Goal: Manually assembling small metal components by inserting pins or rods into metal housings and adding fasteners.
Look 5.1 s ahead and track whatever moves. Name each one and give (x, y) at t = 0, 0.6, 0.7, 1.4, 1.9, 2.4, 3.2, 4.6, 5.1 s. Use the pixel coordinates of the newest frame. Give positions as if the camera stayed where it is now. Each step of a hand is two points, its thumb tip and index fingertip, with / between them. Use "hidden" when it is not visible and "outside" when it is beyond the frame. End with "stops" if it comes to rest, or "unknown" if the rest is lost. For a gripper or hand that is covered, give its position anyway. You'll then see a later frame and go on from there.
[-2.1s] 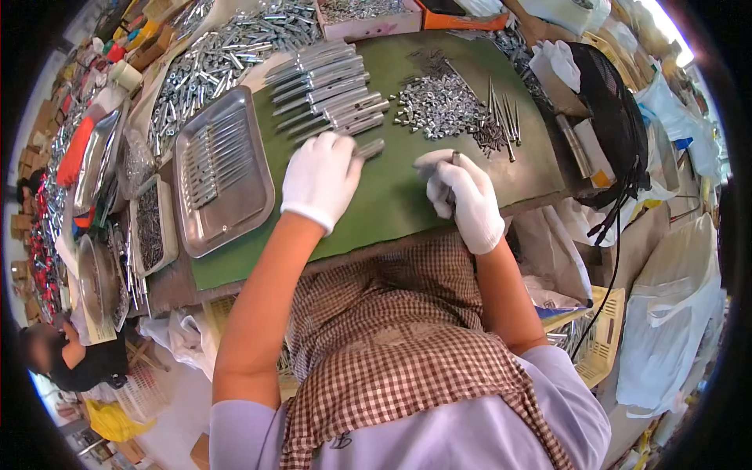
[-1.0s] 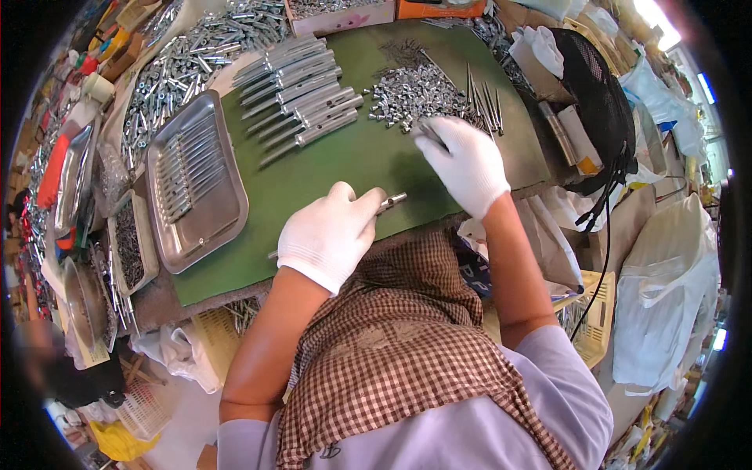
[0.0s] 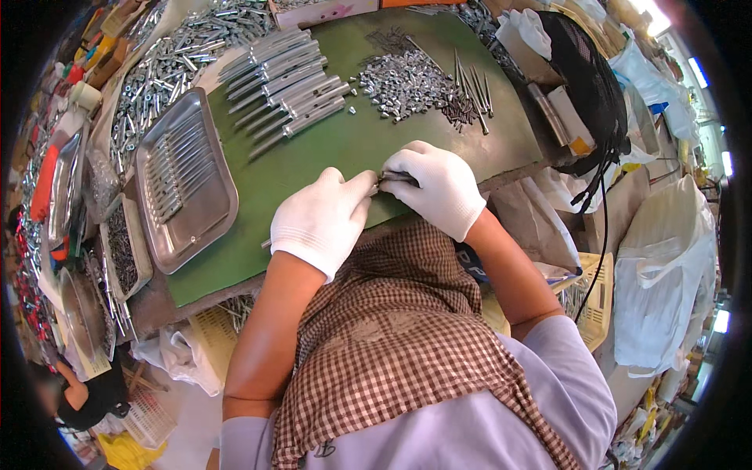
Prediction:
steel punch tool: (399, 177) (406, 174) (427, 138) (425, 163) (396, 152) (418, 142) (419, 176) (430, 156) (441, 137)
metal housing with rod: (343, 207) (342, 206) (346, 207) (356, 209) (354, 208) (356, 208) (355, 207) (347, 212) (356, 198)
left hand: (362, 201)/(364, 187) (360, 202)/(361, 186) (366, 202)/(368, 188) (377, 202)/(381, 187) (375, 203)/(378, 188) (377, 202)/(380, 187) (377, 202)/(378, 187) (373, 207)/(383, 187) (386, 192)/(376, 180)
right hand: (391, 183)/(391, 169) (393, 183)/(394, 170) (413, 142)/(417, 136) (412, 163)/(413, 156) (389, 158)/(385, 147) (415, 143)/(414, 133) (406, 186)/(408, 171) (444, 120)/(417, 169) (455, 110)/(436, 153)

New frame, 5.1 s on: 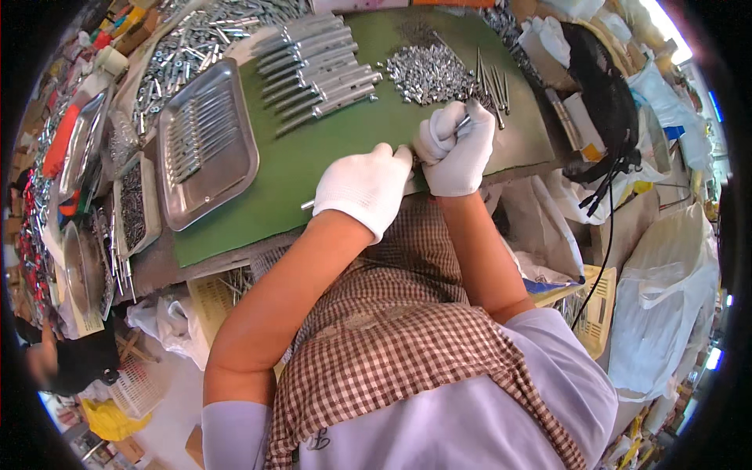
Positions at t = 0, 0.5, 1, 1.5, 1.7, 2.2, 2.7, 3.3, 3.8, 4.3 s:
steel punch tool: (459, 126) (432, 137) (434, 160) (430, 162) (436, 153) (455, 123) (448, 134) (446, 139) (387, 105) (434, 126)
metal housing with rod: (371, 177) (366, 183) (371, 181) (368, 187) (369, 190) (369, 190) (368, 180) (250, 261) hidden hidden
metal housing with rod: (329, 107) (329, 107) (329, 107) (329, 107) (329, 107) (329, 107) (329, 107) (329, 107) (339, 122) (347, 158)
left hand: (402, 175)/(393, 163) (403, 177)/(391, 167) (403, 176)/(396, 155) (392, 180)/(391, 167) (392, 185)/(399, 163) (389, 185)/(401, 161) (394, 176)/(390, 169) (273, 254)/(270, 225) (354, 128)/(341, 114) (363, 163)/(358, 144)
right hand: (474, 102)/(453, 139) (438, 102)/(417, 148) (425, 157)/(421, 148) (422, 165)/(424, 159) (419, 166)/(425, 158) (473, 92)/(446, 128) (457, 95)/(441, 145) (450, 105)/(425, 96) (386, 110)/(393, 105) (421, 131)/(415, 132)

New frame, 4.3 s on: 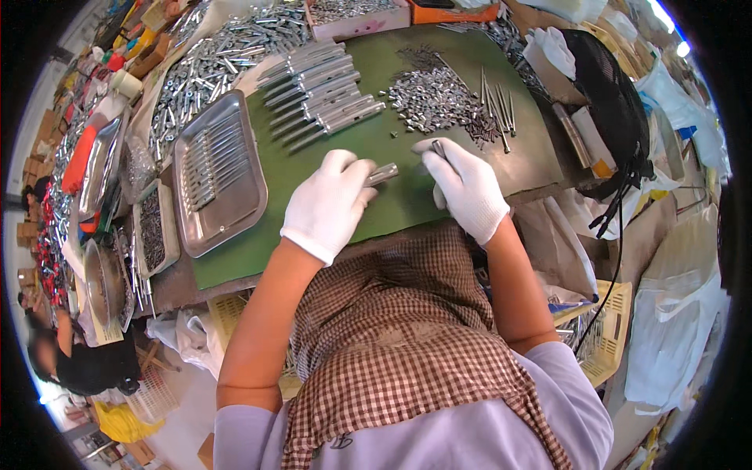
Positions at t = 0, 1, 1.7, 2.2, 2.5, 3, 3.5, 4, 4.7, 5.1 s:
steel punch tool: (439, 153) (443, 176) (434, 83) (435, 195) (472, 112) (452, 186) (440, 190) (442, 163) (457, 160) (431, 130)
metal housing with rod: (355, 188) (374, 201) (377, 215) (378, 216) (378, 213) (378, 212) (375, 214) (375, 213) (379, 204) (251, 300)
left hand: (370, 192)/(366, 173) (385, 203)/(398, 181) (397, 213)/(404, 202) (398, 210)/(402, 197) (397, 211)/(402, 198) (396, 211)/(400, 197) (399, 211)/(405, 196) (396, 210)/(409, 189) (404, 204)/(394, 197) (266, 290)/(258, 264)
right hand: (426, 160)/(421, 160) (426, 190)/(426, 175) (437, 90)/(435, 84) (425, 198)/(429, 186) (457, 120)/(464, 116) (437, 191)/(436, 179) (429, 198)/(435, 186) (434, 173)/(430, 164) (475, 130)/(446, 170) (417, 136)/(406, 132)

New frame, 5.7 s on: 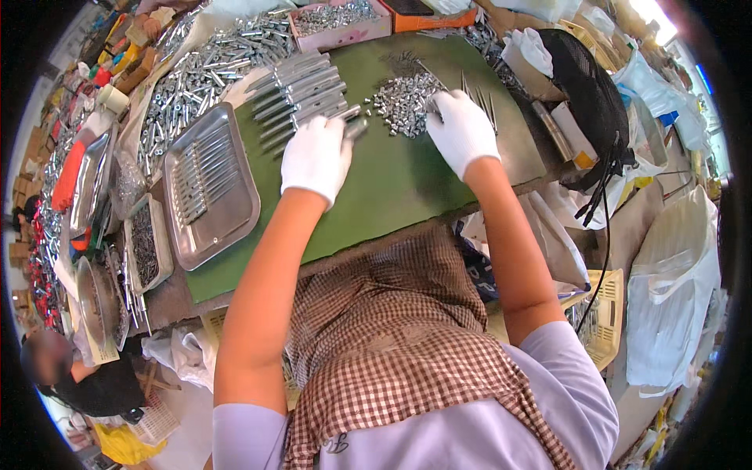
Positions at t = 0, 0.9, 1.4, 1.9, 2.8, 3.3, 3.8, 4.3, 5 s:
steel punch tool: (435, 109) (420, 178) (450, 78) (431, 153) (429, 171) (449, 110) (428, 170) (433, 177) (392, 125)
metal housing with rod: (333, 139) (358, 208) (364, 220) (364, 220) (374, 212) stops
left hand: (346, 142)/(337, 134) (366, 213)/(379, 190) (382, 219)/(387, 205) (383, 217)/(388, 207) (398, 209)/(403, 195) stops
right hand: (429, 116)/(436, 114) (403, 182)/(411, 196) (446, 85)/(445, 82) (422, 159)/(419, 148) (419, 180)/(418, 171) (436, 119)/(439, 114) (418, 179)/(413, 169) (422, 182)/(423, 170) (388, 127)/(388, 119)

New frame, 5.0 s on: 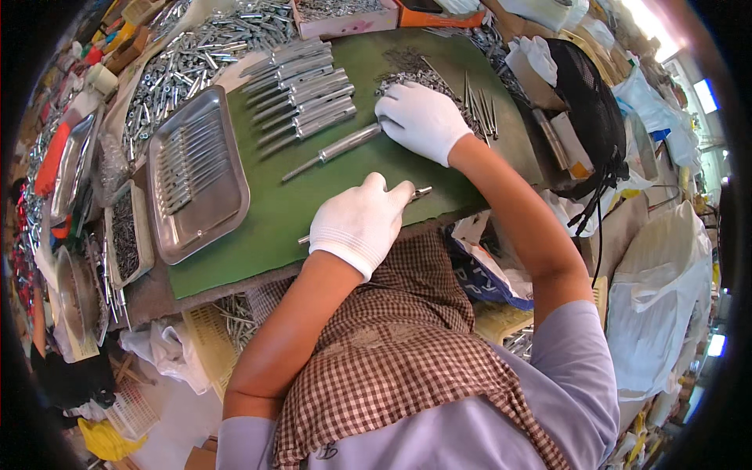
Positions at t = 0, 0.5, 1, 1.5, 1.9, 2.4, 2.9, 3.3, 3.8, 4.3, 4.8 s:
steel punch tool: (390, 120) (468, 121) (466, 154) (452, 189) (438, 198) (457, 153) (457, 172) (444, 162) (455, 161) (438, 179) (436, 165)
metal housing with rod: (374, 211) (372, 216) (376, 217) (372, 217) (370, 217) (372, 215) (375, 211) (238, 318) (221, 346) hidden hidden
metal housing with rod: (336, 149) (336, 149) (336, 149) (336, 149) (336, 149) (336, 149) (336, 149) (336, 149) (336, 149) (336, 149) (335, 165)
left hand: (396, 208)/(402, 194) (394, 212)/(399, 201) (397, 212)/(400, 201) (395, 213)/(398, 201) (396, 214)/(400, 199) (396, 213)/(406, 193) (407, 207)/(396, 197) (259, 310)/(248, 297) (229, 341)/(219, 339) (295, 183)/(292, 164) (348, 168)/(341, 154)
right hand: (386, 122)/(386, 114) (448, 126)/(446, 117) (453, 160)/(460, 151) (436, 193)/(435, 182) (426, 201)/(430, 191) (452, 140)/(436, 159) (470, 145)/(446, 185) (444, 152)/(431, 145) (460, 130)/(432, 119) (443, 136)/(416, 140) (423, 157)/(402, 158)

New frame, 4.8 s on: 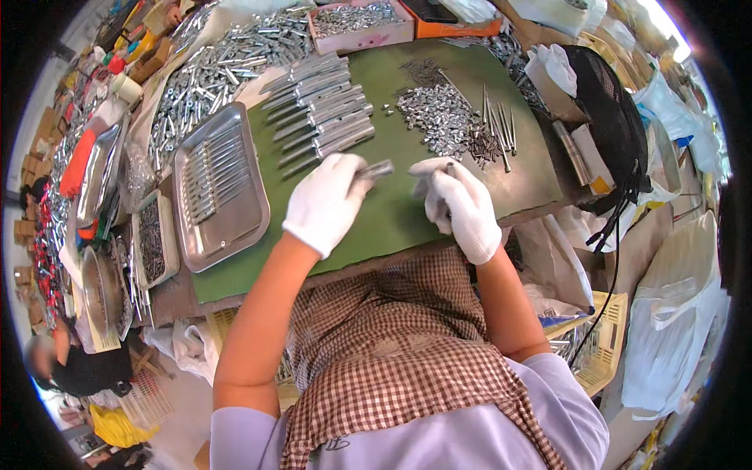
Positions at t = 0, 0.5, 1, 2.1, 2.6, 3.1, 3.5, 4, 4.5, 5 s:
steel punch tool: (450, 182) (432, 189) (439, 193) (461, 145) (476, 167) (471, 166) (465, 171) (434, 215) (435, 208) (456, 182)
metal housing with rod: (353, 180) (367, 217) (374, 216) (378, 235) (378, 232) (377, 230) (377, 230) (374, 232) stops
left hand: (365, 184)/(358, 170) (380, 224)/(383, 199) (383, 221)/(393, 200) (398, 232)/(404, 218) (398, 228)/(402, 217) (396, 229)/(401, 216) (398, 230)/(401, 216) (399, 229)/(403, 212) stops
right hand: (437, 174)/(417, 175) (421, 195)/(417, 203) (420, 208)/(420, 194) (453, 149)/(451, 139) (451, 174)/(458, 165) (463, 169)/(466, 161) (456, 176)/(458, 168) (428, 219)/(431, 208) (428, 215)/(437, 202) (476, 153)/(442, 189)

